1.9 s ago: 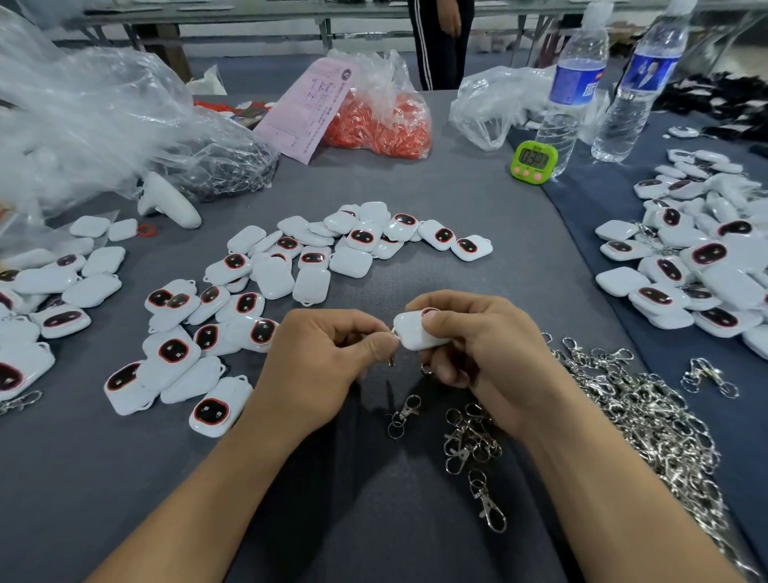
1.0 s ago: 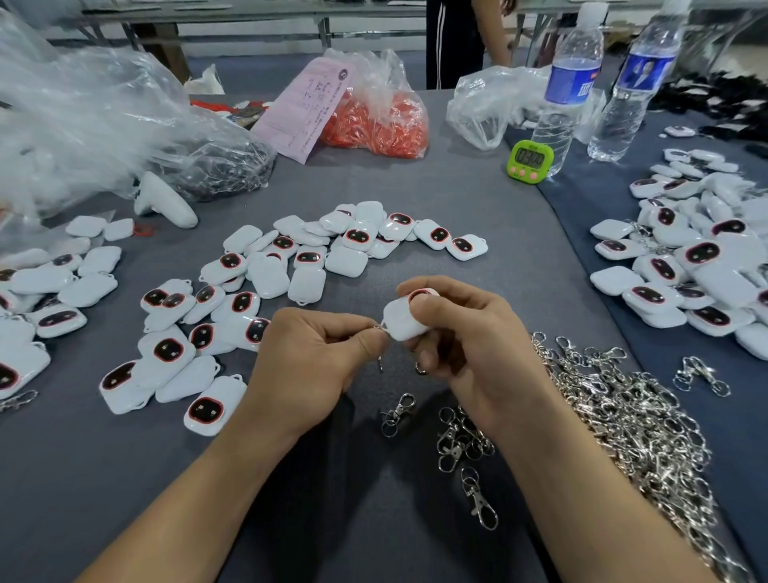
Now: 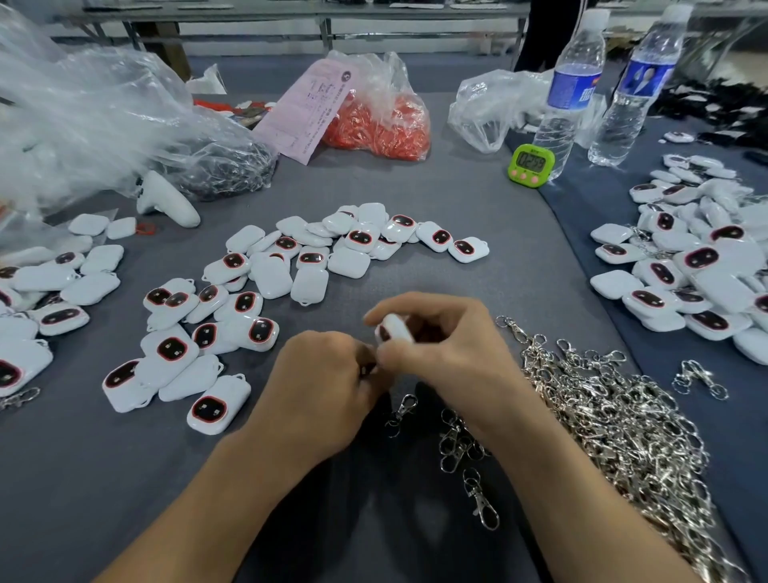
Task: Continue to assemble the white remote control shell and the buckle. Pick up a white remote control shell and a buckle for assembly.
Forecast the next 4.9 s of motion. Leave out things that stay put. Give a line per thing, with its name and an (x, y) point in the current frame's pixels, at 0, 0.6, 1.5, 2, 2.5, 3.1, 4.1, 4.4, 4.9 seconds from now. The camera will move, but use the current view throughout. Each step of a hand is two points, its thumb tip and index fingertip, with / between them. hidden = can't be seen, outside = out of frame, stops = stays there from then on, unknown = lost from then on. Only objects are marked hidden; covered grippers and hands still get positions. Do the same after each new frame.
white remote control shell: (395, 333) (417, 318) (418, 313) (404, 319) (411, 318) (404, 330) hidden hidden hidden
metal swivel buckle: (366, 369) (388, 337) (391, 318) hidden hidden (379, 348) hidden hidden hidden
white remote control shell: (468, 249) (468, 249) (468, 249) (468, 249) (468, 249) (468, 249) (463, 249) (448, 263) (427, 321)
metal swivel buckle: (401, 415) (401, 415) (401, 415) (401, 415) (401, 415) (401, 415) (420, 382) (414, 368) (376, 355)
left hand: (393, 361)/(371, 382) (391, 342)/(386, 367) (388, 316)/(404, 333) (385, 367)/(369, 383) (395, 354)/(371, 384) (380, 352)/(355, 382) (412, 367)/(427, 348) (408, 361)/(404, 361) (363, 348)/(380, 330)
right hand: (382, 353)/(366, 322) (418, 313)/(401, 297) (421, 308)/(400, 298) (398, 321)/(383, 304) (406, 316)/(393, 300) (401, 325)/(397, 318) (435, 283)/(467, 239) (426, 286)/(443, 262) (439, 352)/(398, 295)

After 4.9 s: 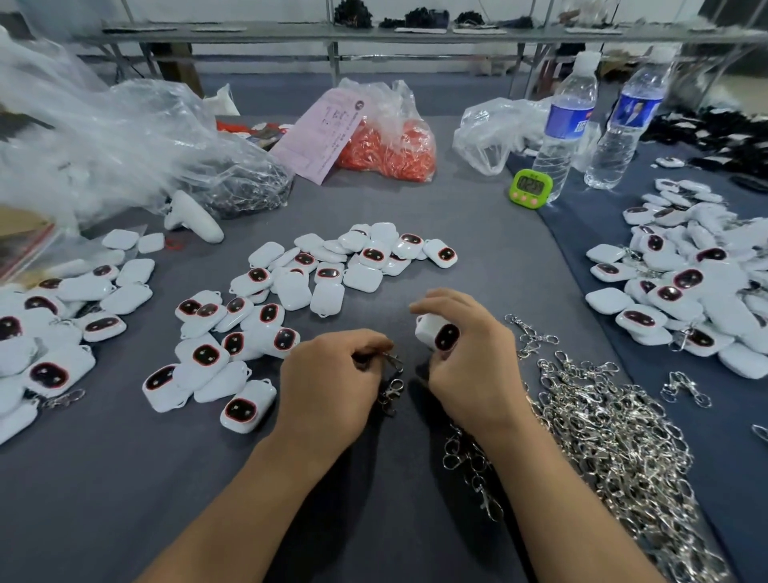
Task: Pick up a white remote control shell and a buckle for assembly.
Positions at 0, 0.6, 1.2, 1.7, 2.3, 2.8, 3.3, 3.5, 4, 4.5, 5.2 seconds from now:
white remote control shell: (437, 333) (415, 344) (431, 340) (440, 338) (443, 335) (449, 335) (457, 334) (454, 335) (452, 335) (452, 332) (425, 335)
metal swivel buckle: (391, 363) (388, 356) (392, 353) (397, 351) (404, 347) (403, 355) (410, 346) (408, 350) (403, 355) stops
left hand: (378, 356)/(394, 340) (384, 346)/(397, 336) (399, 340)/(392, 332) (404, 332)/(408, 337) (403, 349)/(403, 347) (403, 346)/(406, 349) (413, 354)/(413, 348) (407, 356)/(410, 350) (396, 355)/(403, 362) (373, 359)/(369, 362) (394, 361)/(399, 359)
right hand: (448, 361)/(410, 309) (409, 367)/(405, 304) (423, 353)/(425, 336) (402, 344)/(400, 345) (410, 348)/(403, 347) (404, 344)/(404, 347) (412, 345)/(411, 342) (409, 347)/(407, 344) (406, 343)/(405, 343) (436, 355)/(433, 323) (416, 334)/(426, 318)

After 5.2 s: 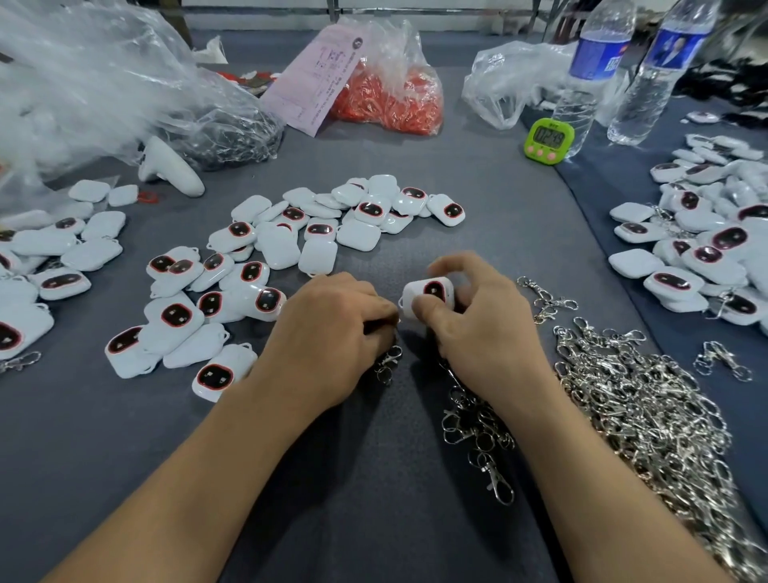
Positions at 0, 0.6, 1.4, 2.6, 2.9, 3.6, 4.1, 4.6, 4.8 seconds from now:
white remote control shell: (427, 297) (425, 317) (434, 305) (429, 296) (437, 287) (432, 286) (414, 291) (437, 306) (458, 291)
metal swivel buckle: (397, 322) (405, 324) (418, 327) (399, 306) (403, 309) (403, 307) (404, 309) (405, 312) (423, 290)
left hand: (392, 326)/(398, 324) (397, 328)/(397, 330) (422, 307)/(417, 305) (408, 308)/(402, 328) (421, 297)/(428, 310) (410, 293)/(426, 301) (390, 324)/(374, 343) (404, 312)/(389, 336) (420, 303)/(434, 285)
right hand: (417, 296)/(429, 277) (420, 316)/(425, 298) (435, 300)/(433, 289) (433, 290)/(439, 278) (439, 282)/(439, 271) (436, 284)/(435, 268) (402, 296)/(405, 279) (436, 301)/(417, 296) (457, 291)/(437, 275)

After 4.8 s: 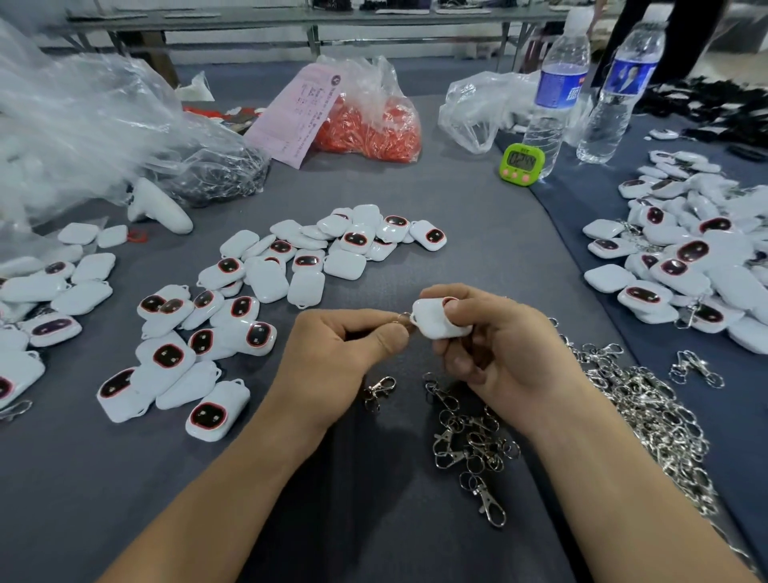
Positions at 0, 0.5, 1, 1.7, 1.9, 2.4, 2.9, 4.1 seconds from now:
white remote control shell: (440, 317) (431, 328) (428, 329) (423, 339) (408, 348) (393, 354) (378, 359) (401, 370)
metal swivel buckle: (407, 319) (389, 330) (401, 343) (404, 359) (386, 331) (384, 336) (367, 338) (386, 334)
left hand: (405, 330)/(417, 314) (387, 339)/(404, 302) (378, 345)/(386, 342) (393, 357)/(408, 360) (385, 331)/(392, 346) (379, 311)/(390, 343) (369, 310)/(370, 340) (383, 335)/(397, 332)
right hand: (440, 317)/(419, 304) (428, 317)/(406, 327) (423, 315)/(410, 328) (419, 321)/(401, 331) (411, 320)/(402, 302) (396, 348)/(382, 324) (389, 336)/(382, 338) (406, 332)/(400, 336)

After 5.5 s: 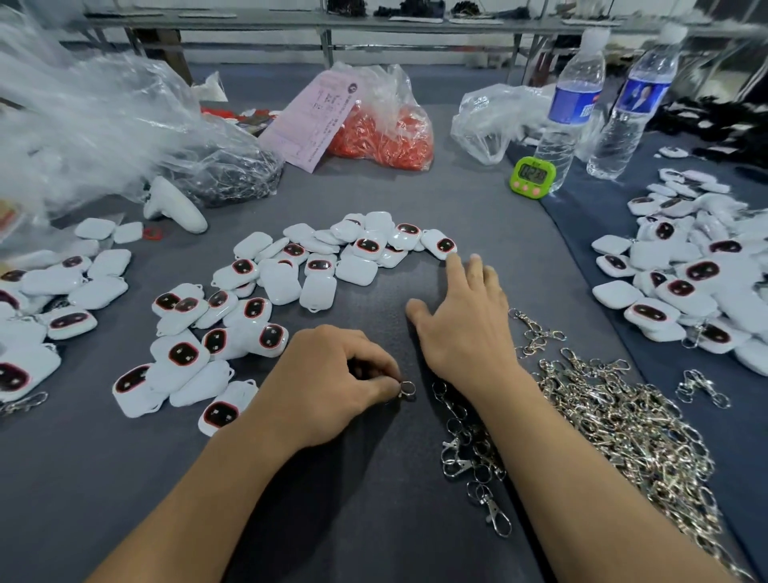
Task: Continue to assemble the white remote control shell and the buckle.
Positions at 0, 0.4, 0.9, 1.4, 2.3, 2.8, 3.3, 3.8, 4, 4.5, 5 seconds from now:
white remote control shell: (439, 244) (423, 242) (434, 304) (436, 335) (432, 333) (433, 329) (432, 334) (437, 324) (435, 324) (422, 342) (428, 336)
metal swivel buckle: (402, 389) (379, 357) (383, 355) (401, 366) (397, 352) (391, 349) (395, 359) (353, 313) (359, 324) (374, 350) (388, 376)
left hand: (401, 387)/(405, 375) (378, 339)/(380, 339) (379, 344)/(391, 335) (388, 338)/(395, 334) (391, 335)/(393, 324) (386, 334)/(391, 335) (388, 352)/(401, 342) (357, 324)/(357, 330) (374, 353)/(362, 351) (393, 360)/(382, 360) (384, 358)/(395, 353)
right hand: (415, 298)/(456, 251) (412, 268)/(429, 243) (449, 288)/(438, 304) (394, 354)/(399, 339) (396, 333)/(389, 334) (399, 333)/(391, 334) (401, 337)/(389, 340) (409, 331)/(406, 301) (426, 337)/(403, 307) (396, 356)/(390, 355) (395, 349)/(393, 348)

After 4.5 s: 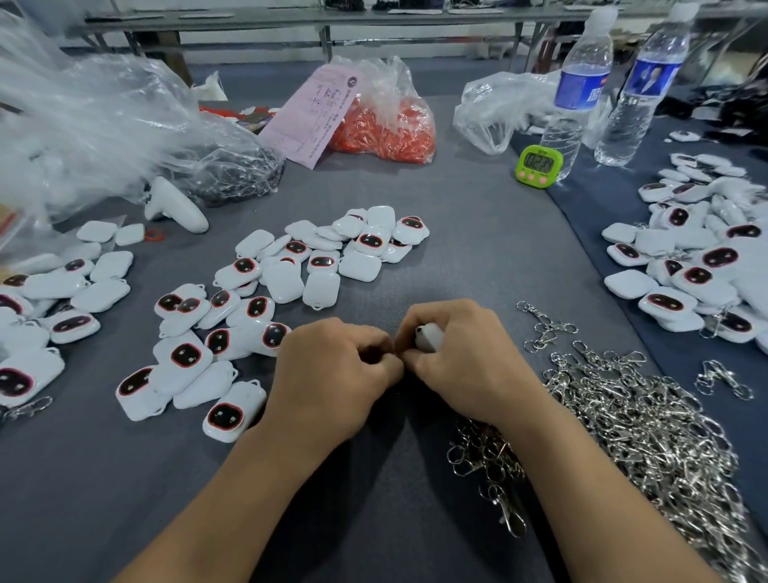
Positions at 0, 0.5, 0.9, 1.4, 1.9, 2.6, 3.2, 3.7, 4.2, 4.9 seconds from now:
white remote control shell: (430, 338) (435, 332) (426, 326) (409, 334) (410, 333) (411, 338) (432, 316) (435, 321) (430, 321) (417, 326)
metal swivel buckle: (379, 347) (395, 374) hidden hidden hidden hidden (408, 339) (396, 345) (391, 345) hidden
left hand: (399, 358)/(389, 358) (391, 355)/(402, 350) (380, 348)/(372, 349) (389, 342)/(383, 338) (387, 344)/(388, 341) (390, 345)/(380, 350) (402, 327)/(410, 307) (405, 337)/(407, 334) (401, 334)/(411, 332) (390, 350)/(386, 357)
right hand: (403, 353)/(396, 352) (401, 346)/(399, 345) (427, 334)/(397, 318) (407, 333)/(397, 328) (406, 330)/(394, 325) (408, 336)/(394, 329) (426, 318)/(410, 310) (427, 321)/(411, 311) (423, 319)/(409, 310) (411, 325)/(397, 319)

